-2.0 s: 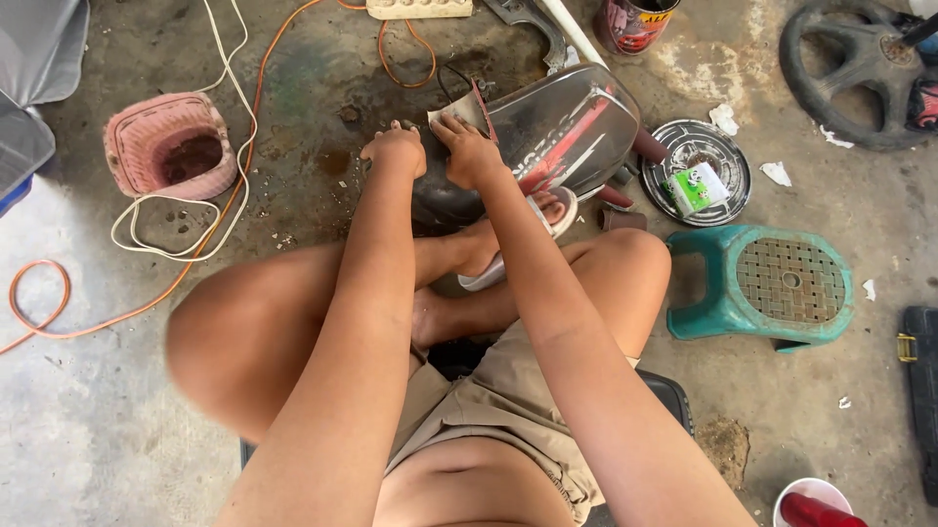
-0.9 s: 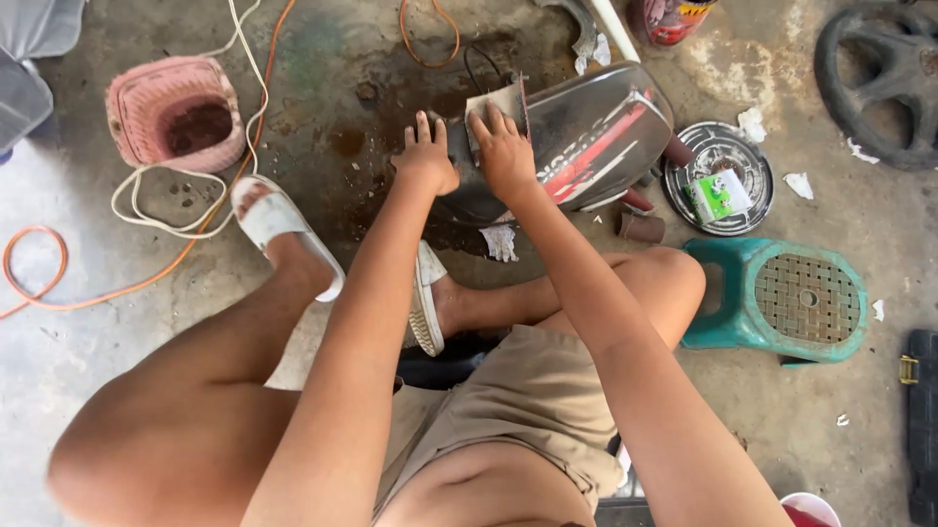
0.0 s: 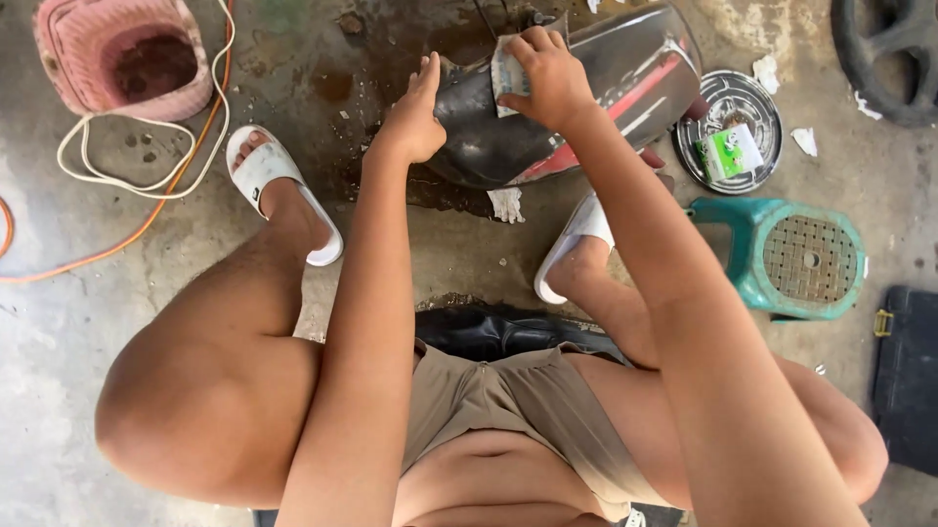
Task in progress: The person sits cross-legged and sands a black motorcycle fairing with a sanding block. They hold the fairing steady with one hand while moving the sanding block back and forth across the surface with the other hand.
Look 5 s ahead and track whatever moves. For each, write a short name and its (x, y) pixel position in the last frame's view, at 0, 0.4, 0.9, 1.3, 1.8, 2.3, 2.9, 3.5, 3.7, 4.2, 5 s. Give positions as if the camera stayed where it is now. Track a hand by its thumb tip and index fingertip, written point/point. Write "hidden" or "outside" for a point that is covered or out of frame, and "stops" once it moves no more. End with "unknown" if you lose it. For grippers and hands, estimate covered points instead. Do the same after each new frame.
folded sandpaper sheet: (525, 66) (541, 76) (532, 93) (506, 95) (504, 106) (435, 123) (420, 127) (413, 136) (467, 111) (432, 133) (441, 114)
left hand: (415, 131)/(434, 56) (452, 123)/(439, 64) (581, 164)/(567, 100) (575, 141)/(536, 78) (553, 125)/(534, 75) (490, 128)/(453, 86) (490, 132)/(436, 89) (474, 149)/(433, 100) (525, 125)/(486, 73) (489, 153)/(454, 100) (504, 144)/(471, 82)
right hand: (510, 100)/(506, 42) (516, 110)/(521, 57) (510, 132)/(513, 75) (556, 85)/(549, 70) (542, 22)/(536, 18) (601, 29)/(598, 28) (583, 36)/(593, 59) (581, 41)/(590, 66) (579, 42)/(589, 70) (571, 45)/(576, 39) outside/(520, 67)

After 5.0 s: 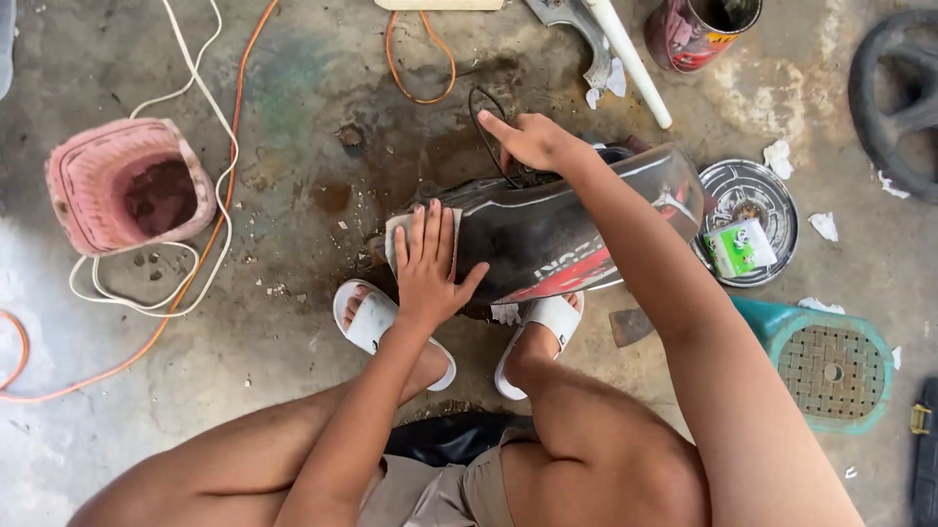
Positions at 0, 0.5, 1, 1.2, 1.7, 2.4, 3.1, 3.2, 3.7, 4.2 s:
black motorcycle fairing (tank) with red stripe: (554, 230) (552, 222) (551, 224) (550, 224) (549, 215) stops
folded sandpaper sheet: (422, 243) (439, 205) (468, 185) (428, 213) (461, 182) (444, 198) (392, 204) (388, 203) (421, 193) (463, 179)
left hand: (489, 264)/(451, 209) (507, 233)/(468, 171) (541, 210)/(497, 146) (497, 247)/(461, 185) (524, 214)/(490, 152) (507, 224)/(476, 169) (458, 228)/(419, 175) (461, 228)/(416, 174) (491, 225)/(452, 167) (532, 208)/(492, 149)
right hand: (484, 114)/(505, 173) (473, 115)/(508, 166) (484, 123)/(510, 168) (490, 115)/(505, 170) (492, 105)/(511, 164) (496, 115)/(501, 159) stops

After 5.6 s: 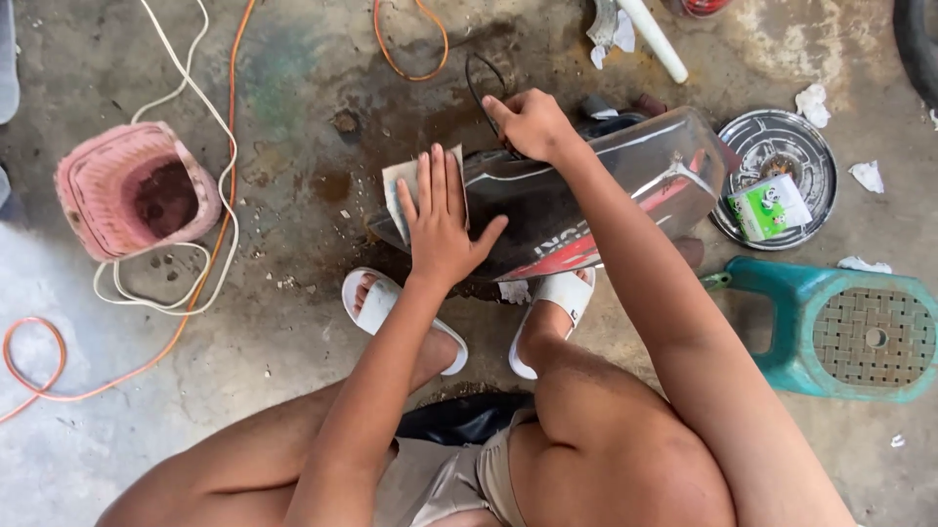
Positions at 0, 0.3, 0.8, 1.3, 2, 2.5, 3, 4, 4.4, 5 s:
folded sandpaper sheet: (424, 190) (420, 153) (431, 198) (433, 224) (421, 183) (435, 182) (376, 160) (389, 155) (415, 159) (412, 153)
left hand: (505, 217)/(448, 158) (487, 164)/(441, 117) (476, 219)/(467, 174) (476, 242)/(464, 198) (470, 203)/(450, 157) (478, 207)/(460, 159) (425, 171)/(395, 127) (462, 178)/(417, 120) (494, 206)/(440, 136) (487, 184)/(428, 125)
right hand: (489, 103)/(506, 141) (486, 104)/(503, 140) (481, 114)/(495, 152) (486, 108)/(499, 149) (495, 79)/(511, 129) (494, 86)/(510, 134) stops

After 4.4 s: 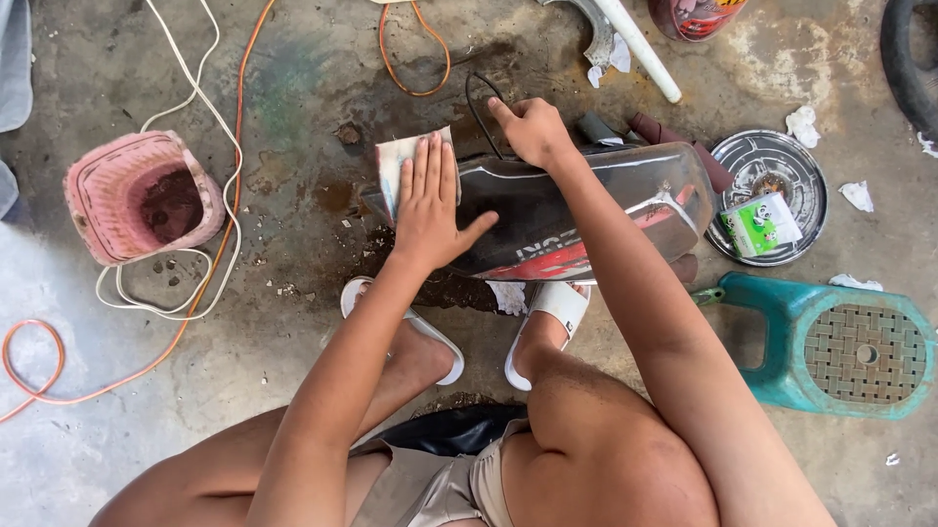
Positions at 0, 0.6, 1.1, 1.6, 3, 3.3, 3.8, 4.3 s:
left hand: (493, 214)/(441, 146) (487, 192)/(430, 135) (482, 195)/(426, 132) (473, 173)/(429, 125) (497, 211)/(444, 157) (496, 215)/(448, 165) (491, 218)/(449, 168) (460, 178)/(451, 178)

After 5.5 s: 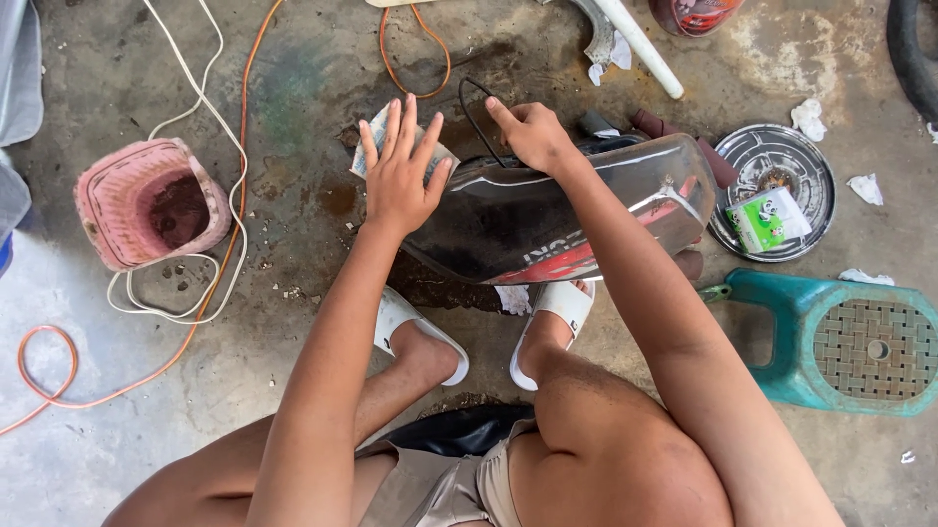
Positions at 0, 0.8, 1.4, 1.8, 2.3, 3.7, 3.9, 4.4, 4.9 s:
folded sandpaper sheet: (399, 151) (392, 162) (431, 180) (408, 161) (413, 164) (421, 176) (435, 192) (412, 175) (415, 178)
left hand: (449, 159)/(439, 115) (442, 158)/(428, 139) (479, 159)/(477, 140) (443, 123)/(436, 105) (448, 123)/(432, 99) (448, 135)/(446, 134) (470, 151)/(467, 161) (442, 136)/(441, 144) (455, 141)/(449, 150)
right hand: (491, 102)/(510, 148) (492, 105)/(513, 145) (493, 102)/(510, 145) (492, 104)/(511, 144) (491, 108)/(508, 146) (492, 110)/(506, 143) (495, 113)/(511, 144) (497, 114)/(513, 145) (492, 125)/(516, 149)

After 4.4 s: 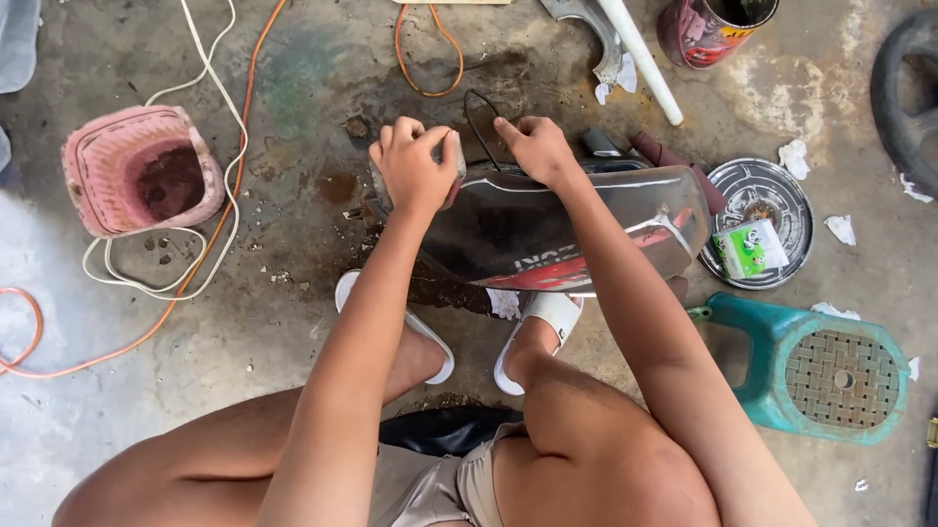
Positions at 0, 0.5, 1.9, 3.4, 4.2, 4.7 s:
folded sandpaper sheet: (416, 170) (420, 173) (427, 183) (422, 177) (410, 165) (442, 192)
left hand: (450, 134)/(448, 141) (464, 140)/(457, 148) (476, 155)/(468, 160) (462, 144)/(456, 147) (444, 129)/(442, 137) (483, 166)/(477, 170)

